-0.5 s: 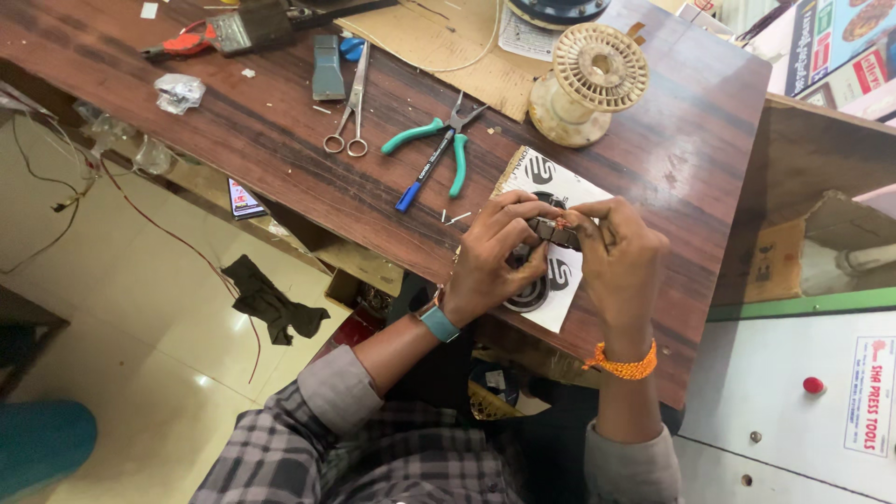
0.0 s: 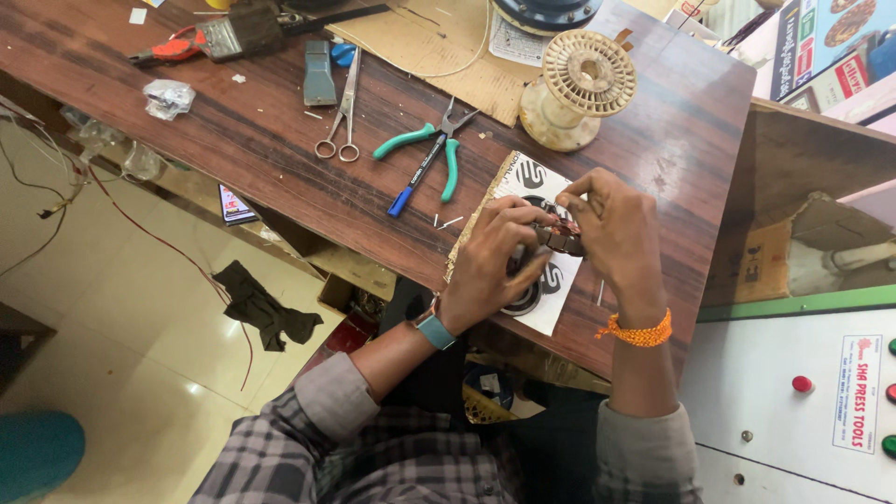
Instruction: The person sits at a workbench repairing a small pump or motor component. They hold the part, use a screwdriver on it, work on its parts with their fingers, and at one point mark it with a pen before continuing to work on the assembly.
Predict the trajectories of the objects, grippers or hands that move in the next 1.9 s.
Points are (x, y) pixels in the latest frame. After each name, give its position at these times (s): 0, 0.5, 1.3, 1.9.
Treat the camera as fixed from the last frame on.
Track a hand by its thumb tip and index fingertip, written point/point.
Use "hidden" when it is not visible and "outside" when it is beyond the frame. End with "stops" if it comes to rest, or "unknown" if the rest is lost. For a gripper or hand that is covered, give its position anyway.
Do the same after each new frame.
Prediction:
left hand: (553, 256)/(534, 239) (561, 261)/(567, 223) (539, 275)/(555, 260) (544, 248)/(525, 246)
right hand: (561, 196)/(569, 197) (603, 243)/(608, 242) (527, 291)/(529, 287) (572, 215)/(583, 213)

